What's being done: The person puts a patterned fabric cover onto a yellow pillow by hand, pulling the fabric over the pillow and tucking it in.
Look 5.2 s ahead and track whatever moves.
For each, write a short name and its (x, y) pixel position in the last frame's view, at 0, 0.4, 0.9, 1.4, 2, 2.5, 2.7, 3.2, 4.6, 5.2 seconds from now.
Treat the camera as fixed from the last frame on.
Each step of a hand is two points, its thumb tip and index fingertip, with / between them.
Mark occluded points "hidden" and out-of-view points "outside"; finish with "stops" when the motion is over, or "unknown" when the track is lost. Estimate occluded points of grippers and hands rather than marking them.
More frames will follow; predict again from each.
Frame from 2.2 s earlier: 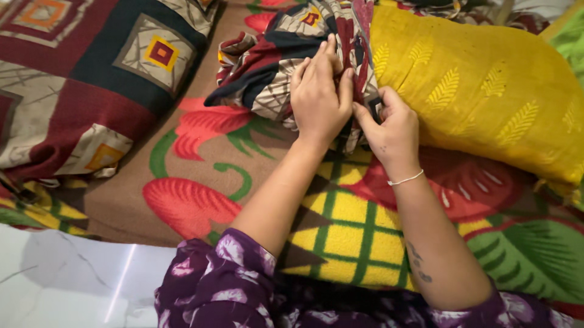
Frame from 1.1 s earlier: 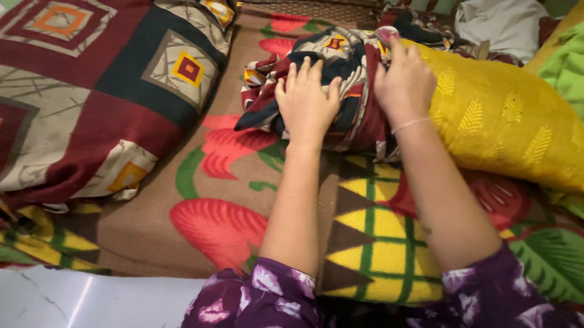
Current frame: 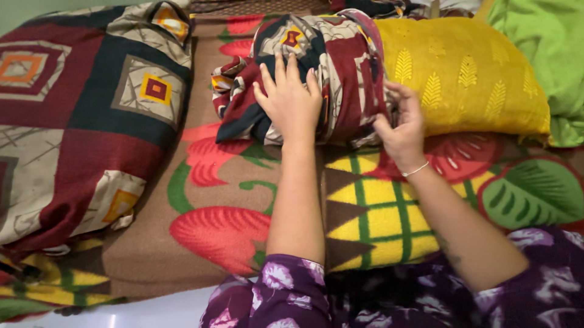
yellow pillow: (438, 77) (459, 74) (462, 77) (473, 89) outside (543, 40) (540, 41) (500, 47) (397, 59) (435, 76)
maroon and navy patterned pillow cover: (315, 80) (327, 84) (330, 85) (336, 99) (374, 91) (305, 83) (300, 87) (289, 71) (286, 66) (313, 56)
left hand: (310, 71)/(290, 54) (316, 77)/(297, 60) (309, 90)/(305, 72) (328, 144)/(321, 114) (358, 28)/outside outside outside outside (341, 61)/(323, 54) (382, 61)/(372, 50)
right hand: (376, 116)/(391, 85) (402, 122)/(395, 117) (400, 137)/(400, 104) (415, 124)/(415, 124) (530, 7)/(530, 14) outside outside (431, 19)/outside (457, 57)/(464, 65) (410, 77)/(412, 67)

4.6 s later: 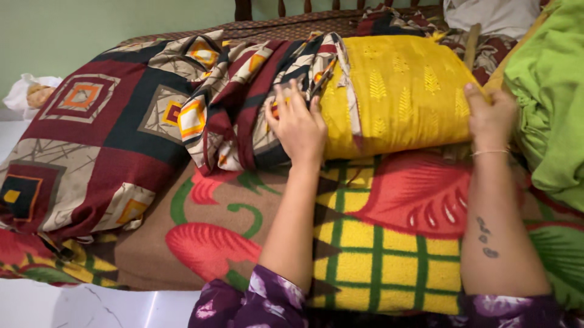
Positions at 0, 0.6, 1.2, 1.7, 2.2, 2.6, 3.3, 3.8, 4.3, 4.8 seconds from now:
yellow pillow: (388, 94) (408, 120) (381, 102) (398, 103) (399, 101) (403, 99) (414, 99) (414, 101) (400, 98) (397, 96)
maroon and navy patterned pillow cover: (260, 102) (281, 95) (265, 95) (265, 97) (271, 96) (272, 97) (273, 100) (277, 101) (275, 101) (272, 95)
left hand: (315, 98)/(298, 91) (351, 102)/(343, 89) (329, 123)/(297, 97) (329, 115)/(317, 110) (312, 105)/(299, 99) (284, 107)/(269, 101) (317, 85)/(303, 83) (355, 86)/(347, 90) (273, 100)/(245, 95) (311, 86)/(300, 93)
right hand: (469, 91)/(482, 99) (380, 119)/(384, 109) (402, 78)/(393, 76) (354, 99)/(353, 80) (345, 105)/(349, 107) (345, 106)/(349, 108) (348, 109)/(349, 107) (358, 91)/(361, 59) (347, 109)/(337, 104) (344, 99)/(343, 98)

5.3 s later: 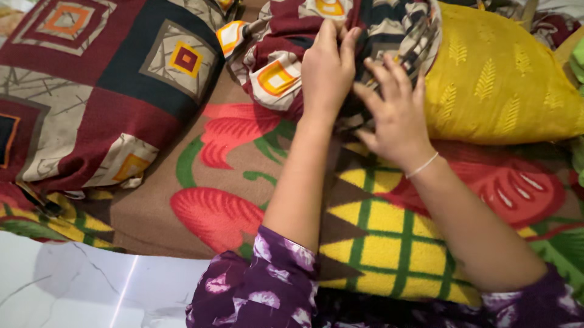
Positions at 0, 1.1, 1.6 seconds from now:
yellow pillow: (479, 80) (468, 59) (478, 69)
maroon and navy patterned pillow cover: (333, 55) (324, 38) (338, 49)
left hand: (355, 28)/(341, 36) (300, 35)/(290, 43) (388, 97)/(382, 94)
right hand: (357, 135)/(354, 92) (378, 53)/(366, 11) (377, 68)/(377, 42)

